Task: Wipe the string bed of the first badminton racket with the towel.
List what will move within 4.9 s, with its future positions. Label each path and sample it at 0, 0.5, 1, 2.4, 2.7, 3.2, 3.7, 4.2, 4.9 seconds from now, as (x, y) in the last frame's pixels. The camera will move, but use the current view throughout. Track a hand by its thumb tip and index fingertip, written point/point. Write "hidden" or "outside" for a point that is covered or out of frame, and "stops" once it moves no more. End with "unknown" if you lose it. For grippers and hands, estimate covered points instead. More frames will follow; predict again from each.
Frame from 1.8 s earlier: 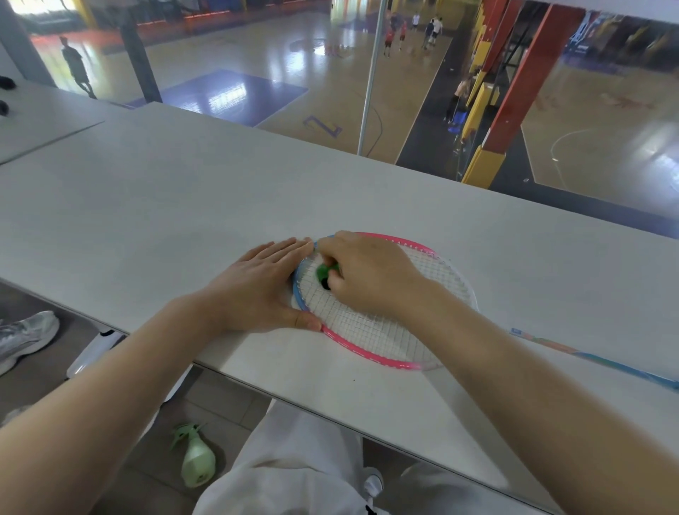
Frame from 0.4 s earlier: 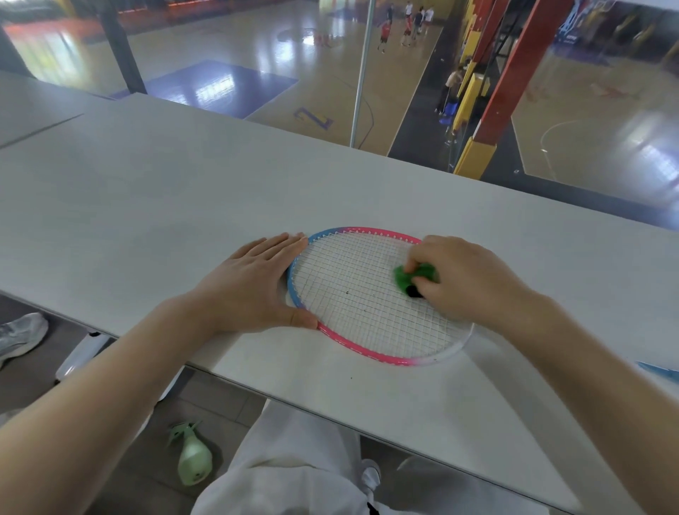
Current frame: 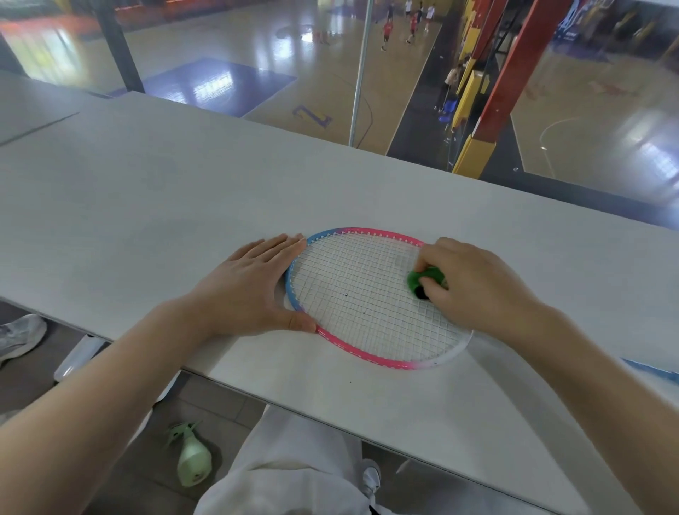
green and black towel: (426, 281) (332, 248) (464, 284) (411, 249) (333, 235) (417, 253) (516, 316) (542, 284) outside
left hand: (320, 325)/(306, 230) (321, 324)/(306, 230) (321, 323)/(305, 231) (321, 321)/(307, 230) (322, 322)/(306, 229) (321, 324)/(308, 231) (323, 326)/(308, 232) (324, 325)/(308, 234) (331, 326)/(324, 233)
right hand: (423, 277)/(418, 277) (332, 241)/(332, 242) (451, 274)/(450, 278) (400, 244)/(401, 245) (334, 230)/(335, 232) (403, 240)/(407, 243) (460, 267)/(456, 269) (504, 252)/(501, 254) (489, 287)/(506, 325)

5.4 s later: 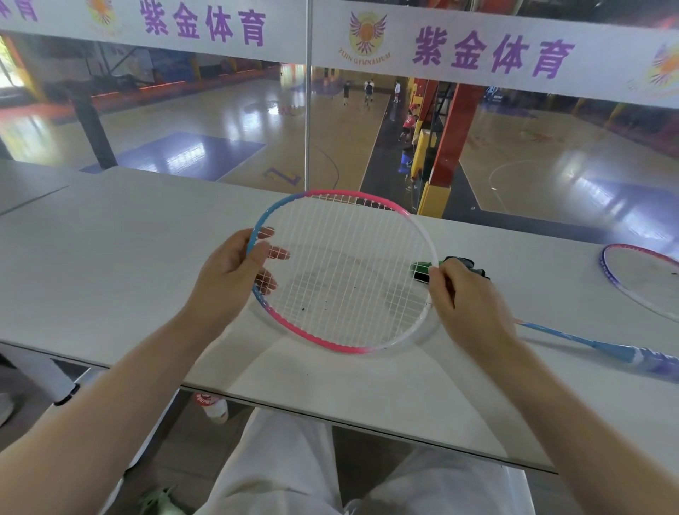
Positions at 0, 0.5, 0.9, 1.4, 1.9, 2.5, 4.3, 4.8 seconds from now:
pink, blue and white badminton racket: (344, 271) (344, 268) (343, 268) (340, 273) (333, 256) (349, 242) (367, 257) (366, 258)
green and black towel: (450, 269) (450, 269) (437, 275) (456, 255) (448, 335) (371, 297) hidden hidden
left hand: (261, 241)/(273, 233) (258, 231)/(262, 253) (258, 230)/(256, 251) (281, 241)/(265, 247) (256, 213)/(261, 231) (251, 205)/(268, 220) (271, 210)/(283, 226) (268, 212)/(281, 228)
right hand: (435, 270)/(448, 293) (449, 260)/(451, 279) (429, 292)/(425, 282) (464, 250)/(447, 234) (436, 339)/(435, 320) (372, 304)/(363, 298) unknown

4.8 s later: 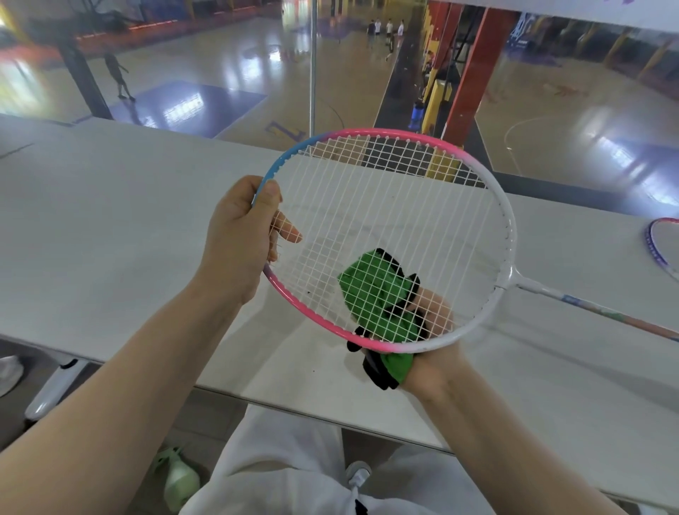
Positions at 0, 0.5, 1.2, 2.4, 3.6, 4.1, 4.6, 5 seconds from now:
pink, blue and white badminton racket: (386, 239) (370, 237) (352, 219) (355, 239) (357, 245) (354, 253) (360, 245) (359, 244)
green and black towel: hidden (366, 317) (447, 324) (361, 310) (455, 230) (495, 218) (463, 209) (513, 198)
left hand: (266, 179)/(282, 200) (257, 174)/(274, 193) (245, 166)/(262, 186) (255, 195)/(270, 211) (246, 192)/(260, 213) (246, 200)/(264, 216) (251, 192)/(268, 211) (250, 190)/(266, 212)

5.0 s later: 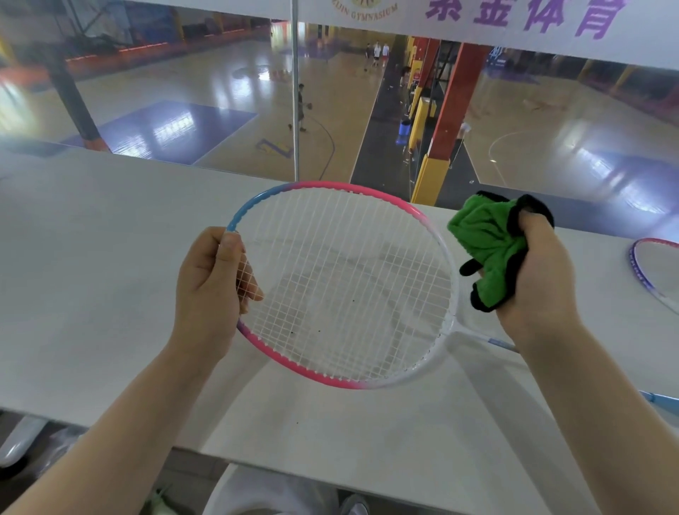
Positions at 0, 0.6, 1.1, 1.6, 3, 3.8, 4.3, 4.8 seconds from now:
pink, blue and white badminton racket: (343, 285) (288, 232) (284, 206) (305, 207) (328, 184) (382, 131) (457, 137) (469, 224)
green and black towel: (496, 244) (464, 329) (392, 285) (269, 343) (298, 356) stops
left hand: (227, 232)/(245, 255) (172, 211)/(193, 226) (154, 207)/(179, 223) (176, 194)/(199, 212) (235, 172)/(266, 207) (466, 278)/(488, 301) (363, 279)/(378, 300) (298, 228)/(293, 254)
right hand: (516, 211)/(476, 208) (468, 313)/(462, 316) (379, 283)/(389, 297) (267, 344)/(255, 327) (410, 170)/(412, 198) (447, 155)/(437, 153) (481, 198)/(460, 192) (549, 237)/(528, 228)

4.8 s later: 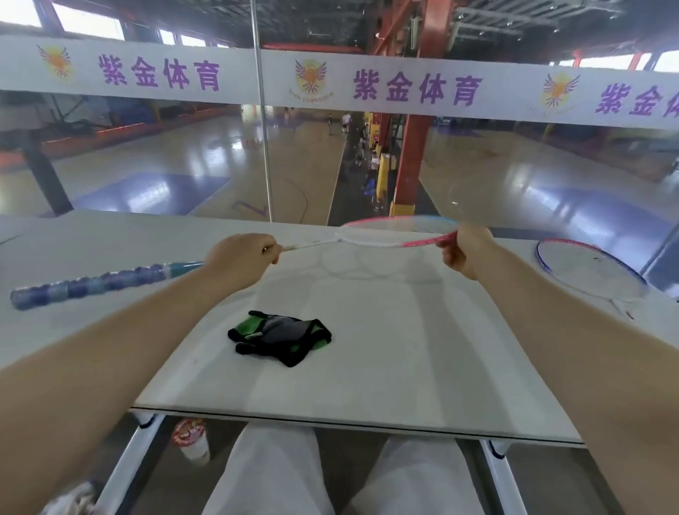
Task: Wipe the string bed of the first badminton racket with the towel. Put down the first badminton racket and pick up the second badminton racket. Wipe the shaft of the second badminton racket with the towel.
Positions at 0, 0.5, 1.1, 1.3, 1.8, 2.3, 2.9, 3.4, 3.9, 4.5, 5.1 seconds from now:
pink, blue and white badminton racket: (399, 231) (402, 251) stops
green and black towel: (280, 338) (280, 338) (280, 338) (280, 338) (280, 338) (280, 338) (280, 338) (280, 338) (280, 338) (299, 340) (292, 332)
purple, red and white badminton racket: (591, 270) (591, 270) (591, 270) (591, 270) (591, 270) (591, 270) (591, 269) (552, 252) (419, 226) (275, 240) (261, 243)
left hand: (273, 243)/(271, 263) (290, 247)/(290, 252) (299, 231)/(297, 236) (300, 229)/(298, 234) (298, 229)/(298, 229) (375, 243)/(374, 238) (472, 297)/(476, 282) (462, 303)/(460, 284) (382, 301)/(383, 287) (299, 334)/(307, 324) (286, 338)/(299, 322)
right hand: (456, 236)/(441, 231) (454, 262)/(445, 263) (440, 262)/(437, 266) (440, 262)/(440, 267) (442, 263)/(443, 270) (505, 283)/(503, 284) (665, 361)/outside (677, 370)/(670, 370) (544, 328)/(539, 333) (397, 297)/(398, 308) (371, 288)/(374, 301)

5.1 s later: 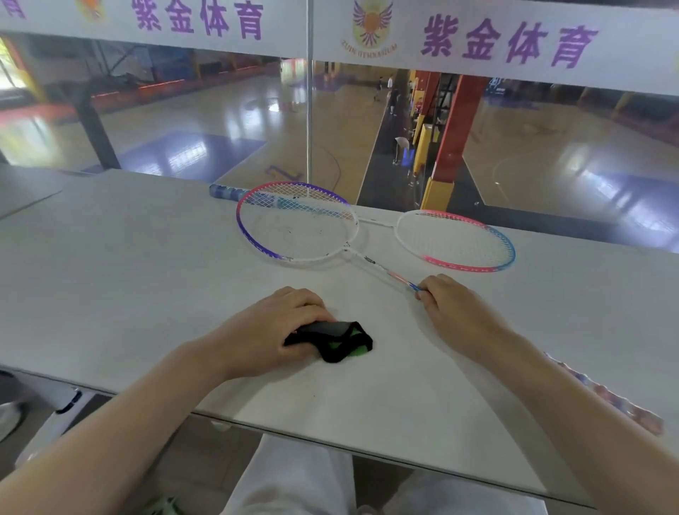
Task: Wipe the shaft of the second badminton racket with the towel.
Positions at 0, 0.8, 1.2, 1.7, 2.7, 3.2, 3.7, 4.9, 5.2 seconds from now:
green and black towel: (330, 339) (301, 262) (328, 246) (330, 237) (344, 237) (347, 236) (338, 234) (307, 241) (294, 242)
purple, red and white badminton racket: (297, 222) (296, 186) (286, 188) (286, 185) (281, 196) (291, 190) (307, 185) (322, 191) (322, 195)
left hand: (322, 343)/(338, 324) (280, 243)/(298, 246) (317, 245)/(325, 229) (323, 222)/(337, 223) (341, 220)/(349, 225) (340, 221)/(344, 228) (339, 219)/(335, 223) (309, 224)/(309, 224) (294, 223)/(293, 221)
right hand: (422, 289)/(423, 304) (410, 270)/(410, 283) (397, 273)/(400, 285) (401, 280)/(403, 286) (409, 281)/(414, 293) (394, 268)/(389, 291) (408, 261)/(407, 286) (438, 253)/(453, 286) (441, 259)/(455, 291)

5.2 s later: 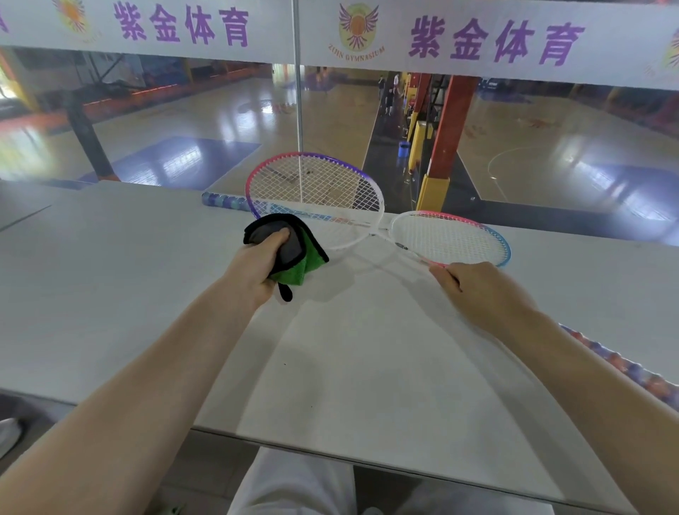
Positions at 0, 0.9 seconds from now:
green and black towel: (286, 251) (229, 251)
purple, red and white badminton racket: (315, 201) (300, 245)
left hand: (286, 231)/(286, 229) (228, 227)/(229, 232)
right hand: (435, 263)/(450, 294) (432, 286)/(455, 311)

